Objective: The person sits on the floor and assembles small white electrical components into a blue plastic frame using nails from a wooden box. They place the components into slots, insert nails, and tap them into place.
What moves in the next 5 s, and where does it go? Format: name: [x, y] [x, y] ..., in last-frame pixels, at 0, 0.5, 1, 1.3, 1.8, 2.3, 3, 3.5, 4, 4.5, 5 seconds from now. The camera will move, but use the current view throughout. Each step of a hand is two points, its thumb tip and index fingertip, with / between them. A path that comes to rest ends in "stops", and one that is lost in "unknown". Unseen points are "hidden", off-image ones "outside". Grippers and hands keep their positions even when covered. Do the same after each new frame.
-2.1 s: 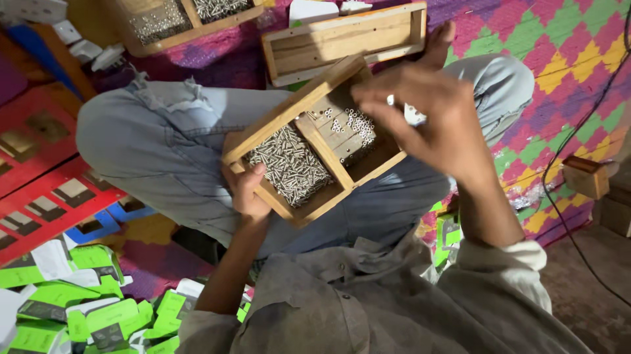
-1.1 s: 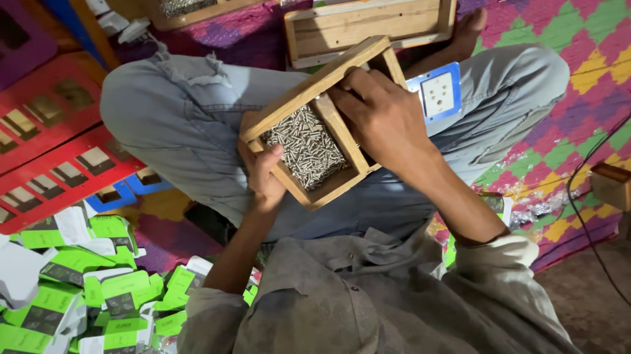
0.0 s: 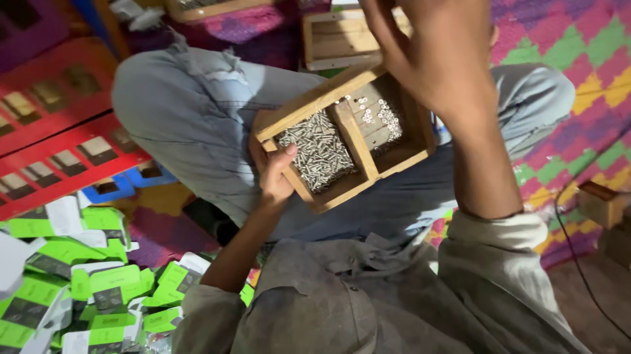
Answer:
two-compartment wooden box: [344, 135] [340, 131] [341, 129] [344, 131] [345, 130] [348, 131] [345, 134] [343, 140] [340, 134] [213, 58] [262, 6]
left hand: [286, 150]/[271, 117] [286, 153]/[270, 120] [286, 149]/[271, 115] [292, 147]/[284, 119] [295, 146]/[289, 120] [293, 147]/[286, 117] [276, 163]/[264, 121] [267, 169]/[259, 121] [269, 164]/[261, 116] [156, 94]/[84, 42] [157, 30]/outside
right hand: [384, 25]/[393, 22] [388, 130]/[387, 108] [390, 132]/[383, 115] [390, 133]/[387, 120] [390, 131]/[401, 109] outside [443, 134]/[436, 107] [442, 147]/[435, 119] [427, 141]/[431, 102] [319, 47]/outside [267, 105]/[237, 62]

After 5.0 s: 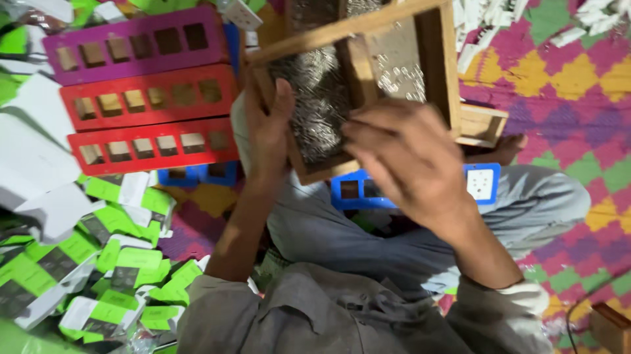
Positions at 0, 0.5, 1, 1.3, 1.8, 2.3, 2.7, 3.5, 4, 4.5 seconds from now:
two-compartment wooden box: [357, 84] [418, 171] [418, 174] [418, 173] [426, 159] [434, 121] [428, 106] [434, 115] [445, 177] [418, 184]
bunch of small silver screws: hidden hidden [388, 179] [395, 178] [405, 163] [418, 115] [393, 25] hidden hidden hidden
left hand: [284, 81]/[268, 57] [371, 145]/[367, 136] [375, 148]/[369, 143] [376, 149]/[368, 142] [382, 134]/[374, 126] [387, 99]/[379, 92] [391, 84]/[379, 77] [414, 92]/[375, 73] [425, 160]/[396, 127] [393, 188]/[372, 173]
right hand: [356, 148]/[357, 116] [381, 204]/[370, 163] [384, 188]/[379, 168] [390, 185]/[385, 172] [402, 175]/[396, 161] [419, 129]/[409, 110] [397, 33]/[387, 19] [439, 71]/[432, 60] [433, 175]/[428, 167] [403, 182]/[401, 178]

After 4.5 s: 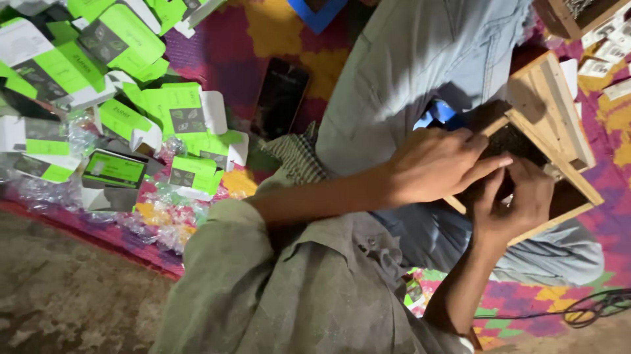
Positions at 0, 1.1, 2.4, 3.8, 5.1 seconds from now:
two-compartment wooden box: [518, 175] [509, 181] [539, 196] [526, 175] [518, 178]
bunch of small silver screws: hidden hidden hidden [491, 168] [531, 207]
left hand: [500, 163]/[483, 133] [254, 78]/[251, 70] [513, 151]/[499, 127] [516, 118]/[502, 107] [506, 119]/[498, 111]
right hand: [502, 163]/[507, 157] [489, 176]/[490, 167] [534, 204]/[548, 206] [481, 174]/[496, 158] [569, 201]/[543, 206]

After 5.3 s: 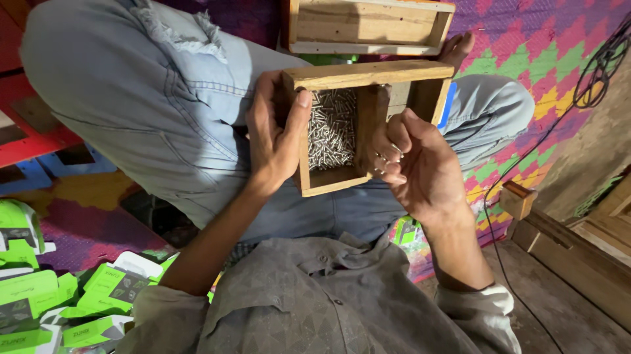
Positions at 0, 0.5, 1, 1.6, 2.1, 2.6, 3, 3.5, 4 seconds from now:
bunch of small silver screws: [387, 157] [392, 138] hidden hidden hidden hidden hidden hidden hidden
bunch of small silver screws: hidden hidden hidden hidden hidden hidden [329, 155] [359, 151] [364, 153]
right hand: [413, 113]/[411, 148] [412, 78]/[420, 123] outside [345, 155]/[331, 118] [314, 182]/[308, 135] [320, 179]/[312, 155] [331, 166]/[320, 146] [359, 169]/[349, 145] [395, 136]/[367, 136]

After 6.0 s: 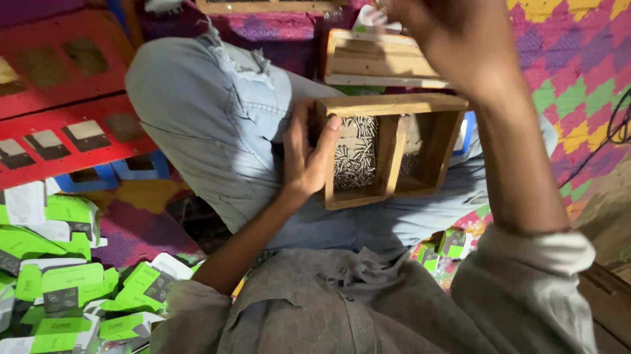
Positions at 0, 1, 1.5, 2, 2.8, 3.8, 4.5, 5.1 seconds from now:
two-compartment wooden box: [390, 149] [391, 153] [393, 154] [392, 155] [385, 158] [389, 153] [388, 139] [385, 113]
bunch of small silver screws: hidden hidden hidden hidden [345, 184] [364, 172] [373, 169] [381, 131]
left hand: [335, 118]/[328, 109] [337, 133]/[328, 110] [342, 131]/[333, 114] [342, 129]/[333, 112] [332, 124]/[326, 121] [335, 123]/[329, 115] [318, 119]/[319, 111] [314, 121]/[308, 101]
right hand: [400, 14]/[397, 8] [345, 178]/[339, 149] [372, 180]/[359, 137] [361, 184]/[353, 142] [340, 204]/[336, 172] [361, 184]/[358, 166] [367, 182]/[363, 166] [373, 146]/[363, 127]

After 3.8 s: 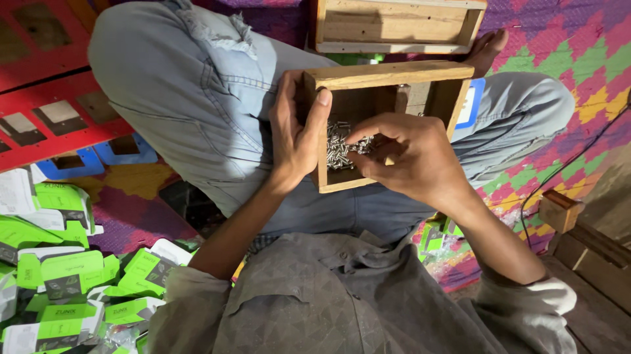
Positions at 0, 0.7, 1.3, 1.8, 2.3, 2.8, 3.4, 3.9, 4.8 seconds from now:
two-compartment wooden box: [386, 124] [384, 108] [381, 78] [373, 92] [382, 95] [388, 113] [385, 125] [385, 132] [384, 134]
bunch of small silver screws: [359, 146] [367, 141] [373, 95] outside hidden hidden hidden hidden hidden
left hand: [326, 93]/[319, 84] [307, 89]/[308, 81] [302, 90]/[296, 69] [306, 86]/[299, 64] [310, 88]/[301, 64] [317, 99]/[310, 71] [322, 102]/[316, 79] [319, 91]/[317, 85] [323, 92]/[320, 82]
right hand: [355, 158]/[352, 139] [361, 156]/[357, 138] [364, 113]/[353, 92] outside outside [345, 149]/[328, 117] [340, 179]/[326, 149] [340, 182]/[330, 162] [338, 176]/[329, 162]

